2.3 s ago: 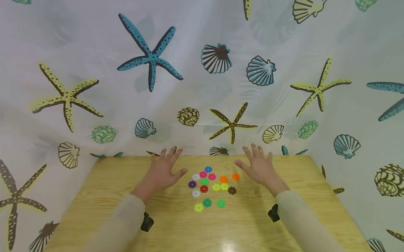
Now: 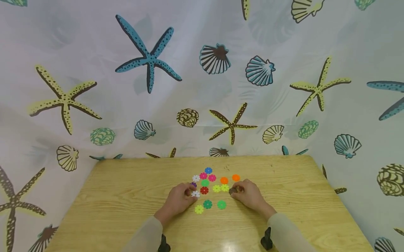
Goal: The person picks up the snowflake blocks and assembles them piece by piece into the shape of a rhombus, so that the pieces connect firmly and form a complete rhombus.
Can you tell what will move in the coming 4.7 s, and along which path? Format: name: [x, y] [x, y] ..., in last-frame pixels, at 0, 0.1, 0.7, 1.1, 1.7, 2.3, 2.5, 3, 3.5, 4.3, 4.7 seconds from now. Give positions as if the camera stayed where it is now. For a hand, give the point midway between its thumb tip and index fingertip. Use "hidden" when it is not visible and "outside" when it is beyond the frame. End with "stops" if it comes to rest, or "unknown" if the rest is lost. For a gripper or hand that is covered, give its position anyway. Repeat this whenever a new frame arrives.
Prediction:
white snowflake block: [196, 194] [196, 193] [195, 190] [197, 181] [203, 177] [206, 176] [207, 176] [207, 177] [207, 177] [204, 176] [203, 176]
brown snowflake block: [232, 190] [232, 191] [231, 188] [229, 181] [220, 178] [215, 175] [214, 176] [214, 176] [212, 176] stops
left hand: [187, 187] [187, 187] [186, 182] [186, 174] [192, 170] stops
right hand: [218, 185] [219, 185] [219, 180] [217, 176] [209, 173] [205, 171] [204, 171] [204, 171] [202, 171] [210, 172] [212, 177]

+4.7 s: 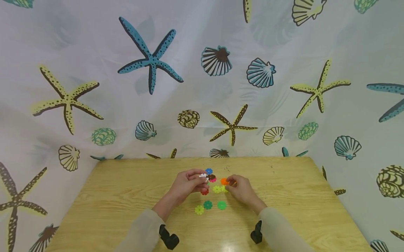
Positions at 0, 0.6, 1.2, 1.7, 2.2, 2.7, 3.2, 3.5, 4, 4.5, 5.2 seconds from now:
yellow snowflake block: [224, 188] [225, 187] [225, 188] [225, 188] [225, 183] [221, 176] [218, 174] [217, 174] [217, 173] [215, 174] [213, 179]
right hand: [213, 178] [212, 182] [211, 182] [212, 182] [213, 176] [210, 168] [208, 167] [207, 166] [206, 166] [205, 166] [203, 170]

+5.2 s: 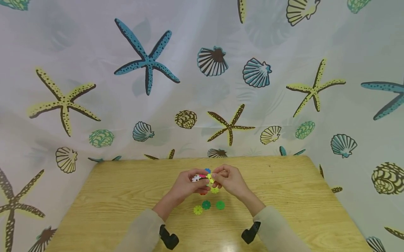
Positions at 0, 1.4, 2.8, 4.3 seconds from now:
yellow snowflake block: [215, 190] [215, 190] [217, 187] [215, 173]
right hand: [201, 170] [205, 181] [206, 180] [203, 168]

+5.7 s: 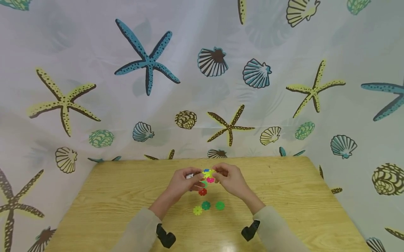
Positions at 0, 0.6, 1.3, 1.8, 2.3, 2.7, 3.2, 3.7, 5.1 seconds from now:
yellow snowflake block: [206, 175] [205, 176] [201, 175] [199, 173] stops
yellow snowflake block: [211, 172] [210, 176] [208, 174] [206, 172] stops
light green snowflake block: [220, 206] [220, 206] [220, 206] [220, 206] [220, 206] [220, 205] [220, 205] [219, 204] [218, 185]
right hand: [200, 168] [200, 167] [201, 166] [205, 174] [206, 186] [206, 195] [206, 199] [206, 196] [207, 178]

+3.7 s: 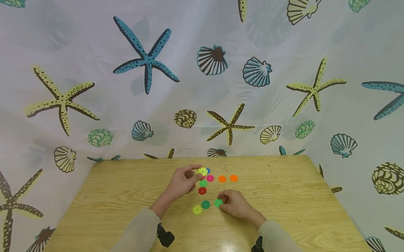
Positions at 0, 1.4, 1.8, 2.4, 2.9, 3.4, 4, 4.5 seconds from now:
light green snowflake block: [218, 203] [218, 184] [217, 177] [215, 172] [215, 172] stops
right hand: [206, 195] [207, 178] [205, 172] [205, 168] [204, 168] [202, 168] stops

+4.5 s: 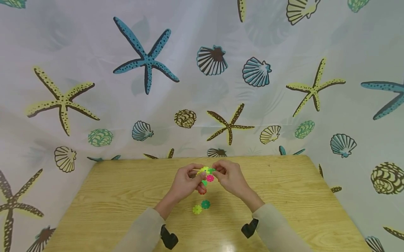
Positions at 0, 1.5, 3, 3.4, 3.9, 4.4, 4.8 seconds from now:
orange snowflake block: hidden hidden [234, 178] [234, 178] [230, 172] [223, 168] [220, 167]
right hand: [200, 167] [215, 167] [220, 172] [221, 171] [217, 165] [211, 162] [207, 161]

